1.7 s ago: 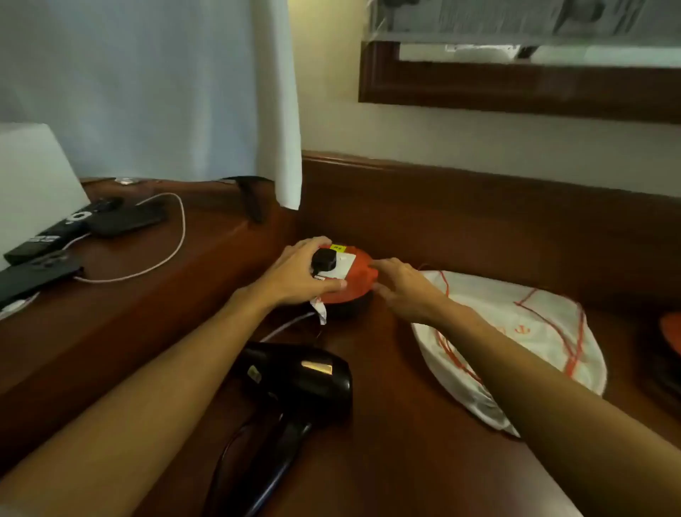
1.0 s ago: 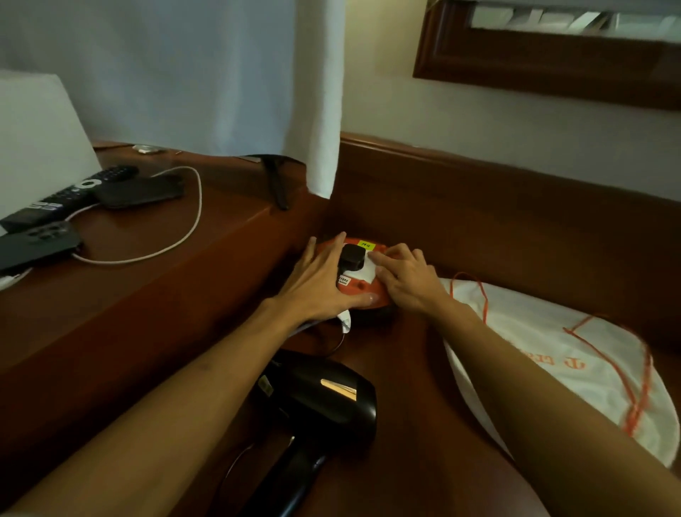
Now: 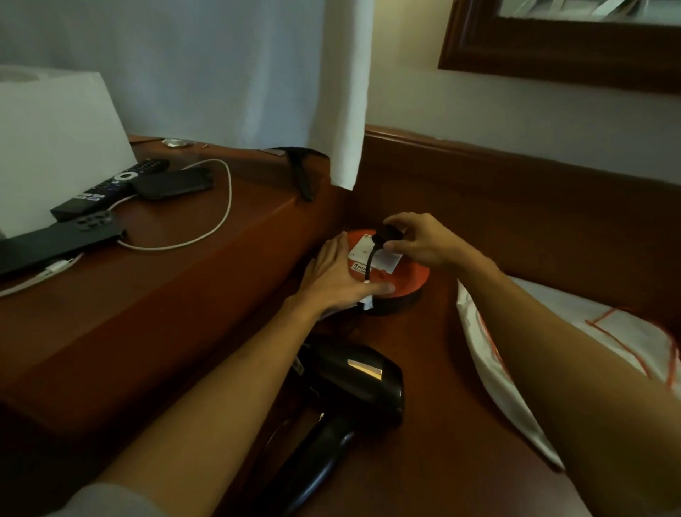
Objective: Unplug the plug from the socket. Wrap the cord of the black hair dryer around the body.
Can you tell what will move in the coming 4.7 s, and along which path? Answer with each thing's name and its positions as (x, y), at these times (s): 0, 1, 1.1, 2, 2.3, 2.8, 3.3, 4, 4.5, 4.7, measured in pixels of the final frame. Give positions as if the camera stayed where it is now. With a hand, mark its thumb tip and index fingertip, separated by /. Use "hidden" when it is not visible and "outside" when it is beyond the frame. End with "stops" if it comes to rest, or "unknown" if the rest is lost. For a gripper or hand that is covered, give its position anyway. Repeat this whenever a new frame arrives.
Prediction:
black hair dryer: (346, 386) (334, 386) (335, 385) (672, 434) (676, 434) outside (604, 420) (582, 412) (537, 428) (483, 476)
black power plug with cord: (387, 236) (443, 327) stops
left hand: (393, 287)/(345, 231) (352, 473)/(326, 424) (351, 475)/(318, 412) outside outside outside outside outside outside outside
right hand: (387, 244)/(386, 221) (547, 383)/(545, 368) (570, 437)/(559, 424) outside/(575, 499) outside outside outside outside/(654, 468) outside/(630, 508) outside

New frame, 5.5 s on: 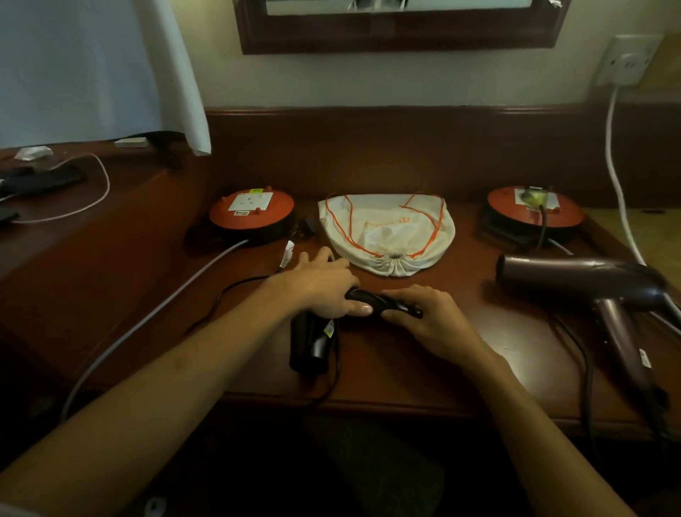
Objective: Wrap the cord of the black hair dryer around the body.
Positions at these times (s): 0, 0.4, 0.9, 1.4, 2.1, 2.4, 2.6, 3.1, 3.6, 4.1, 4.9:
black hair dryer: (317, 314) (319, 313) (311, 294) (297, 296) (286, 296) (316, 321) (322, 319) (325, 317) (309, 316) (319, 330) (335, 329)
left hand: (372, 306)/(358, 288) (370, 301)/(365, 288) (348, 278)/(343, 264) (315, 268)/(319, 265) (282, 262)/(297, 262) (334, 291)/(341, 283) (346, 290)/(343, 257) (340, 284)/(351, 269) (317, 288)/(330, 277) (340, 300)/(353, 289) (352, 296)/(368, 287)
right hand: (386, 312)/(380, 288) (393, 305)/(389, 288) (336, 326)/(344, 328) (380, 340)/(365, 329) (379, 312)/(383, 332) (362, 265)/(372, 277) (354, 245)/(365, 259) (360, 343)/(329, 337) (369, 334)/(381, 369) (365, 303)/(378, 308) (383, 290)/(393, 302)

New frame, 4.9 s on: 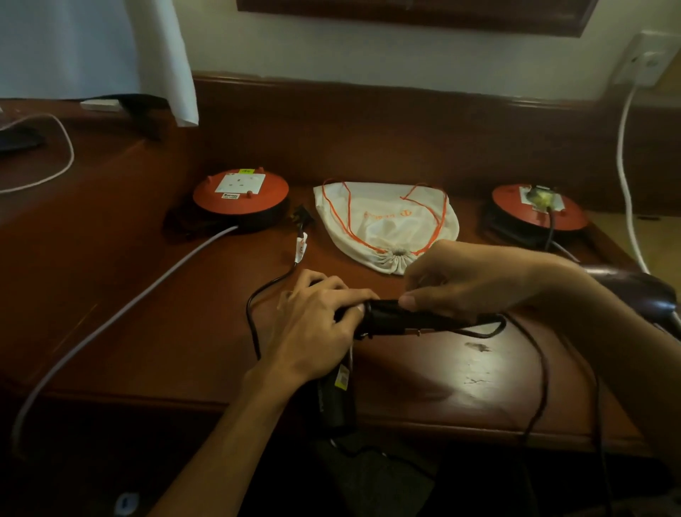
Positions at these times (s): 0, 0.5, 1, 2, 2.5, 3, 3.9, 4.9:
black hair dryer: (340, 336) (325, 330) (316, 341) (333, 350) (321, 340) (316, 344) (325, 349) (306, 338)
left hand: (361, 300)/(377, 289) (339, 290)/(357, 283) (359, 323)/(352, 294) (376, 324)/(382, 301) (368, 315)/(361, 293) (362, 328)/(360, 302) (383, 332)/(377, 294) (355, 311)/(349, 294)
right hand: (400, 298)/(409, 311) (405, 358)/(358, 330) (382, 322)/(374, 315) (421, 327)/(411, 332) (390, 369)/(365, 365) (385, 329)/(400, 338) (410, 305)/(436, 316) (379, 354)/(381, 366)

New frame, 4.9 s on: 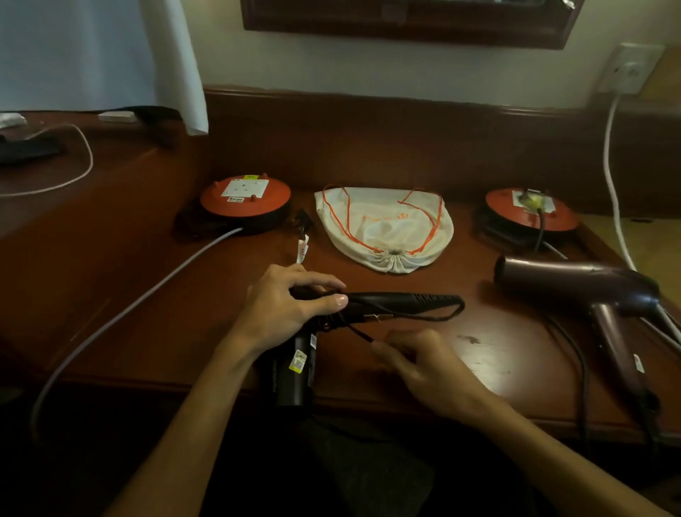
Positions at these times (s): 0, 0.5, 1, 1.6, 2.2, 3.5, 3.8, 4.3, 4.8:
black hair dryer: (304, 325) (289, 328) (307, 339) (298, 335) (296, 329) (317, 352) (327, 353) (297, 319) (321, 313)
black power plug with cord: (302, 222) (302, 222) (302, 222) (302, 222) (302, 222) (194, 266) (186, 275) (198, 272) (357, 249)
left hand: (349, 299)/(344, 286) (323, 303)/(329, 290) (361, 313)/(358, 284) (339, 297)/(340, 289) (342, 295)/(333, 278) (373, 328)/(367, 284) (380, 329)/(375, 312) (393, 282)/(394, 268) (418, 269)/(413, 249)
right hand: (372, 341)/(375, 354) (369, 314)/(386, 322) (347, 289)/(356, 306) (399, 308)/(403, 317) (361, 360)/(356, 361) (371, 303)/(362, 295) (382, 316)/(363, 292) (413, 260)/(416, 266) (519, 238)/(497, 245)

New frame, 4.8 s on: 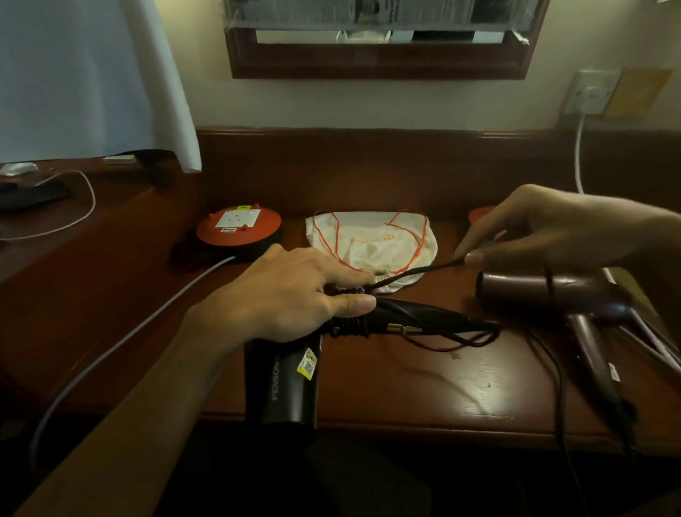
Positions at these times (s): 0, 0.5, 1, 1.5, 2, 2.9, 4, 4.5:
black hair dryer: (293, 336) (284, 350) (280, 353) (283, 370) (290, 366) (261, 377) (286, 360) (281, 364)
black power plug with cord: (301, 282) (424, 261) (408, 255) (416, 256) hidden hidden (435, 285) (443, 281)
left hand: (376, 292)/(380, 272) (326, 314)/(333, 308) (328, 310)/(329, 301) (343, 354)/(337, 307) (338, 328)/(342, 314) (323, 360)/(326, 329) (329, 316)/(327, 298) (330, 318)/(327, 305)
right hand: (463, 260)/(447, 266) (394, 386)/(344, 361) (378, 382)/(333, 373) (351, 337)/(361, 344) (352, 324)/(369, 341) (355, 361)/(373, 367) (359, 327)/(347, 342) (363, 354)/(354, 371)

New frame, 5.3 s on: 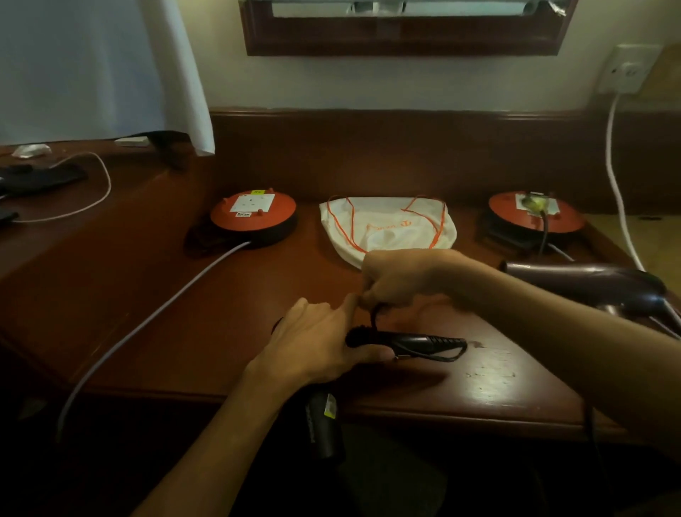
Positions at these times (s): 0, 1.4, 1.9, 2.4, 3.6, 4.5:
black hair dryer: (321, 362) (294, 363) (286, 366) (291, 352) (288, 345) (293, 343)
black power plug with cord: hidden (425, 282) (436, 290) (449, 326) (388, 329) (403, 310)
left hand: (392, 346)/(362, 303) (365, 334)/(357, 297) (368, 347)/(375, 328) (362, 305)/(358, 292) (361, 295)/(341, 279) (365, 297)/(345, 277)
right hand: (360, 301)/(376, 310) (378, 322)/(397, 327) (373, 330)/(373, 345) (384, 341)/(367, 286) (390, 321)/(391, 318) (405, 301)/(386, 298)

